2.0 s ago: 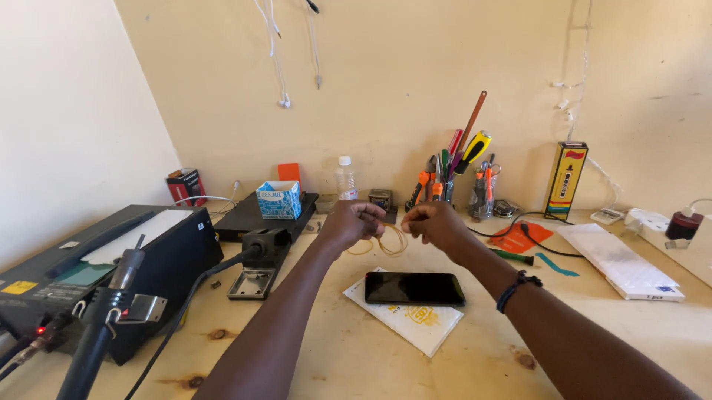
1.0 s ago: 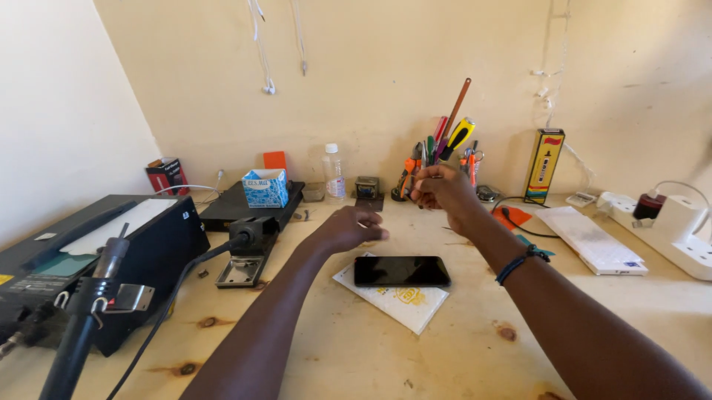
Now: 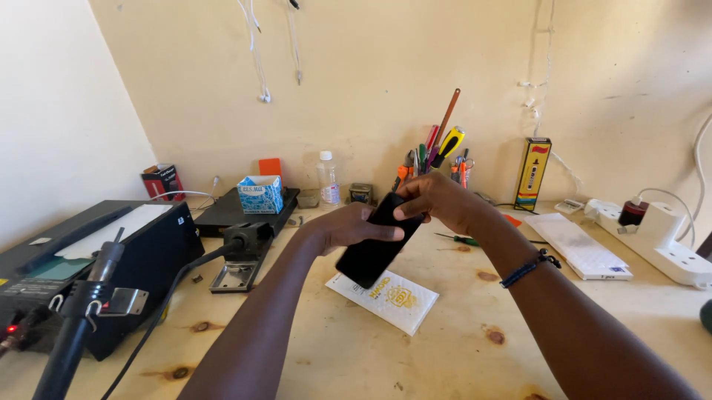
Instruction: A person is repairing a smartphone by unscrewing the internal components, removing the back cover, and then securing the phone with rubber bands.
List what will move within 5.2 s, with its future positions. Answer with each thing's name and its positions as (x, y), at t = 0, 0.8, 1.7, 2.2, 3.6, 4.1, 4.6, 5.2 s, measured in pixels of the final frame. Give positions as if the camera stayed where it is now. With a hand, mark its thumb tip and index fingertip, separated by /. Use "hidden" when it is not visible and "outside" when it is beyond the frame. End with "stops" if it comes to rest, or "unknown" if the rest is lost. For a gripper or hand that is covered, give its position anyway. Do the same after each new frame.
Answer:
black smartphone: (379, 240) (366, 226) (375, 231) (366, 231) (379, 232) (358, 225) (381, 249) (372, 227)
yellow rubber band: hidden hidden (396, 199) (388, 200) hidden (365, 192) (407, 215) (376, 191)
left hand: (405, 238)/(396, 233) (394, 213)/(397, 217) (391, 197)/(399, 208) (384, 199)/(396, 211) (407, 203)/(410, 204) (366, 194)/(381, 204) (415, 221)/(417, 235) (382, 188)/(394, 206)
right hand: (394, 216)/(393, 206) (368, 204)/(372, 192) (425, 201)/(419, 197) (449, 216)/(451, 215) (365, 184)/(370, 182) (430, 188)/(421, 178) (391, 205)/(398, 209) (391, 195)/(392, 178)

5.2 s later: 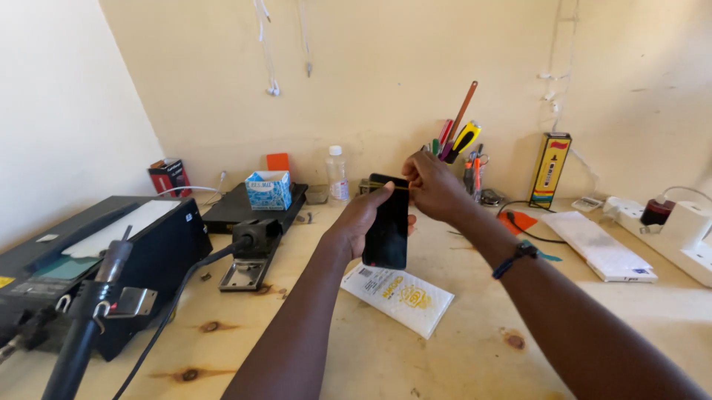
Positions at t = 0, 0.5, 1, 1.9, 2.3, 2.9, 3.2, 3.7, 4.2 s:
black smartphone: (386, 222) (338, 209) (329, 219) (354, 215) (378, 195) (386, 221) (382, 223) (380, 216) (383, 229)
yellow rubber band: (389, 186) (334, 174) (321, 185) (321, 189) (340, 192) (381, 258) (380, 261) (376, 252) (376, 264)
yellow rubber band: hidden (375, 240) (366, 237) (407, 240) (406, 204) (405, 148) (433, 164) (429, 155) (389, 192)
left hand: (397, 183)/(409, 201) (314, 162)/(336, 161) (295, 163)/(321, 173) (329, 170)/(323, 172) (311, 166)/(356, 176) (406, 207)/(417, 201) (401, 204)/(414, 191) (405, 190)/(407, 190) (410, 199)/(411, 211)
right hand: (405, 190)/(405, 172) (389, 225)/(379, 223) (377, 240)/(374, 241) (390, 216)/(387, 224) (406, 184)/(405, 184) (416, 151)/(412, 149) (435, 162)/(434, 153) (433, 164)/(427, 142) (410, 191)/(410, 200)

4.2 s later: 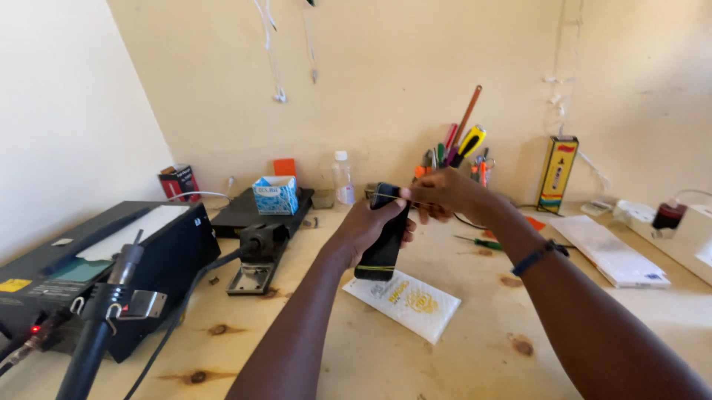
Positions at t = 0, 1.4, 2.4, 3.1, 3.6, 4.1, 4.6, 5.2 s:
black smartphone: (383, 232) (364, 226) (380, 234) (393, 246) (383, 225) stops
yellow rubber band: (376, 268) (369, 257) (379, 263) (375, 275) (383, 256) (387, 253) (390, 254) (373, 258)
yellow rubber band: (388, 196) (390, 196) (404, 203) (416, 212) (389, 188) (395, 195) (404, 186) (406, 195)
left hand: (410, 202)/(410, 214) (372, 189)/(381, 196) (395, 201)/(399, 213) (428, 218)/(429, 223) (399, 195)/(398, 199) (399, 188)/(407, 199) (393, 191)/(408, 200) (418, 202)/(418, 202)
right hand: (409, 194)/(409, 203) (473, 153)/(458, 166) (447, 191)/(436, 192) (409, 197)/(410, 197) (431, 182)/(430, 171) (427, 182)/(424, 175) (424, 140)/(418, 131) (399, 174)/(402, 170)

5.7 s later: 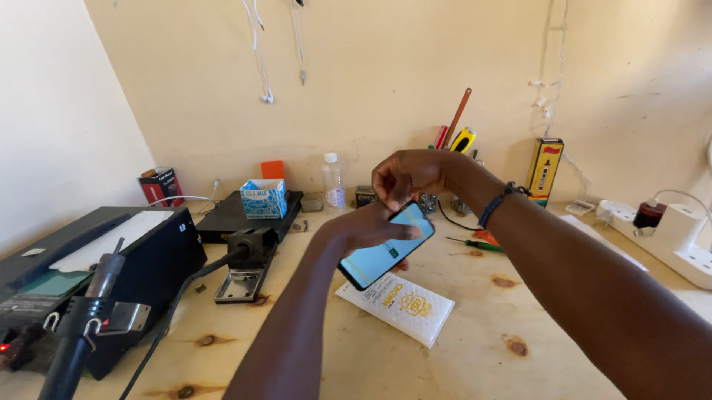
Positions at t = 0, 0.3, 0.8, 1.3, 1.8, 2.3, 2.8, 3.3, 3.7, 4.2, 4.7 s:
black smartphone: (386, 246) (379, 235) (341, 232) (352, 227) (357, 230) (372, 234) (352, 221) (398, 246) (362, 215) (356, 227) (386, 237)
yellow rubber band: (358, 270) (359, 264) (344, 259) (351, 259) (358, 261) (356, 264) (356, 252) (376, 280) (363, 246) (358, 255) (368, 269)
yellow rubber band: (405, 214) (398, 200) (432, 141) (408, 177) (426, 181) (375, 192) (393, 177) (417, 208) (388, 183) (386, 204) (399, 202)
left hand: (410, 221)/(407, 215) (409, 213)/(400, 194) (354, 190)/(341, 201) (358, 190)/(374, 200) (368, 197)/(378, 202) (401, 209)/(402, 201) (372, 185)/(369, 193) (433, 222)/(432, 233) (375, 183)/(382, 187) (366, 190)/(372, 200) (414, 217)/(415, 226)
right hand: (393, 213)/(382, 196) (373, 199)/(366, 184) (438, 130)/(431, 136) (408, 172)/(405, 174) (423, 179)/(416, 162) (366, 194)/(376, 175) (455, 164)/(454, 156) (404, 194)/(409, 196) (449, 182)/(452, 190) (481, 162)/(458, 172) (377, 183)/(373, 186)

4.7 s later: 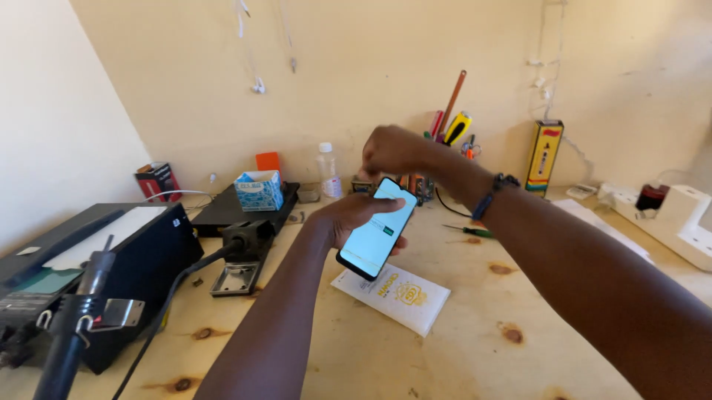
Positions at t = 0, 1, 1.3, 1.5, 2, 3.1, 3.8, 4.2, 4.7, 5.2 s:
black smartphone: (377, 228) (356, 210) (374, 235) (369, 228) (357, 216) (317, 212) (333, 209) (367, 203) (382, 217) (359, 199)
yellow rubber band: (360, 260) (358, 242) (352, 265) (347, 255) (350, 245) (328, 240) (346, 240) (400, 196) (397, 185) (361, 167)
yellow rubber band: (390, 192) (362, 177) (392, 204) (390, 196) (363, 180) (305, 182) (317, 179) (334, 214) (370, 250) (360, 233)
yellow rubber band: hidden hidden hidden hidden hidden (356, 238) hidden hidden hidden (410, 157)
left hand: (404, 207)/(407, 216) (363, 176)/(375, 184) (403, 213)/(404, 218) (401, 213)/(393, 205) (381, 188)/(378, 187) (310, 171)/(330, 180) (329, 170)/(346, 171) (334, 191)/(339, 181) (398, 224)/(402, 222) (376, 205)/(377, 201)
right hand: (367, 174)/(364, 178) (412, 184)/(405, 187) (388, 184)/(390, 192) (369, 178)/(376, 179) (371, 167)/(358, 167) (362, 237)/(365, 236) (354, 224)/(348, 219) (378, 192)/(383, 185) (398, 154)/(394, 153) (408, 162)/(400, 141)

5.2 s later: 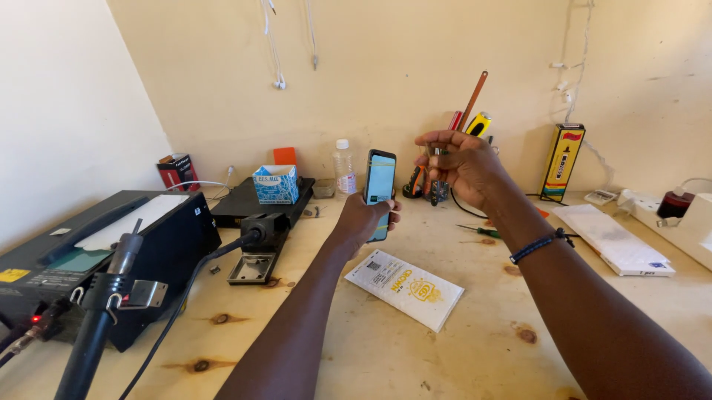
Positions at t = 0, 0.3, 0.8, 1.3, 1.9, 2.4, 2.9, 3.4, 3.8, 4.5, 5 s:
black smartphone: (378, 196) (384, 188) (381, 195) (374, 205) (367, 192) (400, 228) (365, 203) (369, 207) (394, 230) (373, 205) (371, 213)
yellow rubber band: (382, 164) (381, 164) (381, 163) (375, 174) (363, 159) (424, 204) (366, 172) (368, 176) (417, 203) (378, 172) hidden
yellow rubber band: (377, 229) (379, 229) (382, 228) (376, 238) (371, 223) (377, 253) (367, 232) (370, 234) (373, 256) (369, 235) (372, 234)
yellow rubber band: (432, 156) (402, 152) (396, 191) (366, 213) (416, 195) (420, 188) (371, 177) (397, 183) (422, 200) (386, 177) hidden
left hand: (395, 202)/(396, 198) (392, 204)/(394, 212) (397, 186)/(398, 188) (376, 206)/(379, 207) (381, 185)/(386, 179) (417, 245)/(407, 248) (387, 204)/(384, 206) (393, 208)/(388, 208) (413, 252)/(415, 235) (393, 209)/(392, 207) (381, 184)/(391, 204)
right hand: (430, 161)/(423, 139) (392, 169)/(410, 136) (397, 199)/(402, 189) (375, 225)/(364, 229) (448, 178)/(450, 175) (427, 184)/(437, 179) (398, 209)/(387, 201) (441, 192)/(437, 189) (431, 201)/(437, 205) (421, 208)/(418, 179) (417, 191)/(397, 179)

